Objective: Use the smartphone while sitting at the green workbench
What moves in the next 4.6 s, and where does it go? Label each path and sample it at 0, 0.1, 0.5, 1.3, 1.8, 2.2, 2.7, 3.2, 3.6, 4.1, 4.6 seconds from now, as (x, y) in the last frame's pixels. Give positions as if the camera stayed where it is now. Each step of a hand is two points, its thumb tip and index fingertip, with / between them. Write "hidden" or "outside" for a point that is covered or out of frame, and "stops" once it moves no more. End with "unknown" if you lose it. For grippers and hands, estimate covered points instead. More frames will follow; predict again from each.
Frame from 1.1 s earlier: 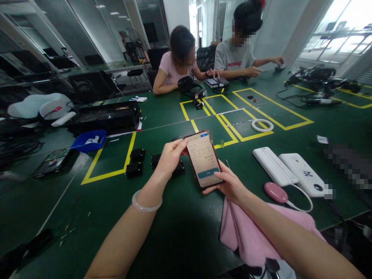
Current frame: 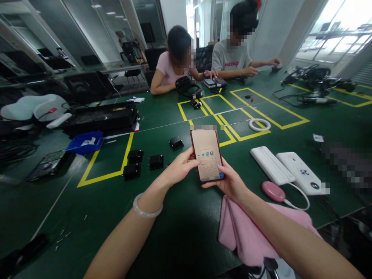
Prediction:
left hand: (204, 162)/(209, 147) (205, 163)/(210, 148) (205, 160)/(208, 149) (199, 152)/(207, 149) (205, 161)/(206, 150) (199, 153)/(205, 145) (203, 157)/(205, 145) (213, 160)/(203, 146) (214, 162)/(203, 147) (210, 165)/(205, 147) (206, 165)/(205, 146)

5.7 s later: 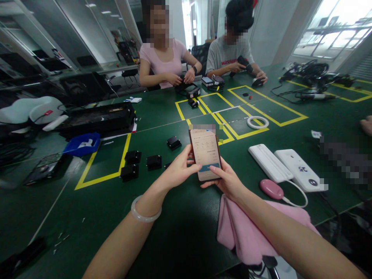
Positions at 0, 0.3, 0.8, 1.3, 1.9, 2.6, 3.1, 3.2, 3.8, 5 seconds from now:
left hand: (204, 166)/(203, 146) (204, 166)/(203, 146) (204, 166)/(204, 146) (204, 166)/(204, 144) (189, 143)/(194, 139) (183, 140)/(190, 143) (187, 142)/(194, 142) (187, 142)/(195, 141) (189, 143)/(195, 140) (196, 155)/(198, 141)
right hand: (209, 168)/(207, 155) (209, 167)/(207, 155) (209, 167)/(207, 155) (217, 160)/(208, 154) (214, 162)/(203, 155) (213, 163)/(202, 155) (215, 161)/(203, 156) (215, 160)/(203, 156) (214, 161)/(202, 156) (208, 168)/(205, 155)

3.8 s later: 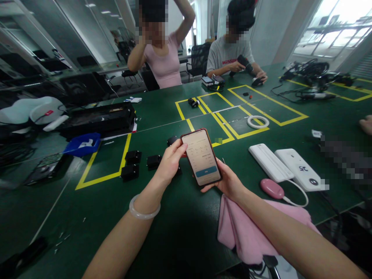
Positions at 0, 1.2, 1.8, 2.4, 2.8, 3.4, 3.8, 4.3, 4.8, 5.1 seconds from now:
smartphone in a dark red case: (201, 157) (204, 155) (204, 154) (204, 155) (202, 157) (212, 152) (211, 152) (211, 151) (211, 149) (234, 142)
left hand: (189, 143)/(195, 140) (196, 155)/(198, 140) (196, 155)/(199, 140) (201, 159)/(200, 142) (192, 146)/(195, 144) (210, 167)/(211, 153) (212, 173)/(211, 151) (211, 173)/(210, 152) (207, 165)/(206, 151) (206, 164)/(207, 154)
right hand: (214, 161)/(203, 155) (209, 168)/(205, 155) (215, 160)/(205, 153) (211, 165)/(205, 155) (213, 161)/(203, 155) (222, 154)/(209, 154) (221, 153)/(209, 154) (221, 153)/(209, 153) (222, 151)/(210, 151) (243, 147)/(235, 143)

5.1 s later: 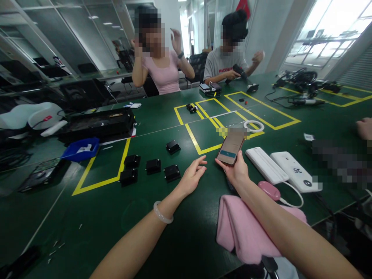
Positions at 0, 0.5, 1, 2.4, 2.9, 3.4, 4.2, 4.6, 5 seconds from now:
smartphone in a dark red case: (231, 146) (240, 145) (240, 146) (233, 144) (217, 149) stops
left hand: (205, 167)/(206, 157) (206, 170)/(210, 164) (207, 171)/(210, 166) (218, 155)/(220, 146) (208, 162)/(207, 152) (208, 167)/(207, 152) stops
right hand: (240, 151)/(232, 147) (246, 148)/(239, 146) (245, 148)/(240, 145) (240, 150)/(232, 144) (225, 154)/(215, 150) (223, 154)/(214, 151) stops

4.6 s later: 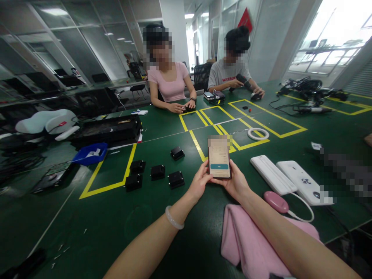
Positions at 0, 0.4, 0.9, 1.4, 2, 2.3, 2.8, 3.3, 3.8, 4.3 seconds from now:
smartphone in a dark red case: (219, 158) (219, 157) (219, 158) (219, 157) (218, 155) (219, 158) (232, 154) (246, 149) (221, 159) (216, 164)
left hand: (214, 175)/(211, 159) (214, 175)/(211, 159) (213, 175)/(211, 159) (212, 172)/(211, 159) (203, 165)/(207, 157) (206, 167)/(210, 158) stops
right hand: (228, 162)/(217, 159) (227, 162)/(217, 160) (227, 162)/(217, 159) (228, 162)/(218, 159) (216, 176)/(218, 155) (217, 169)/(220, 154) (235, 159)/(235, 152) (257, 149)/(245, 146) (228, 161)/(220, 155) (223, 163)/(214, 159)

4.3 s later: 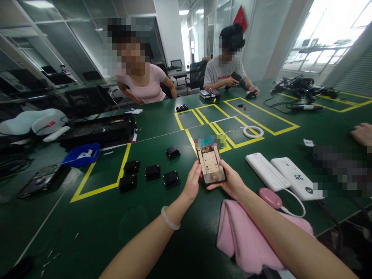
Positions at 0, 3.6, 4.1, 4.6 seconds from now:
smartphone in a dark red case: (211, 163) (211, 160) (209, 163) (204, 166)
right hand: (218, 162)/(209, 158) (223, 158)/(208, 158) (221, 160)/(205, 161) (217, 164)/(203, 163)

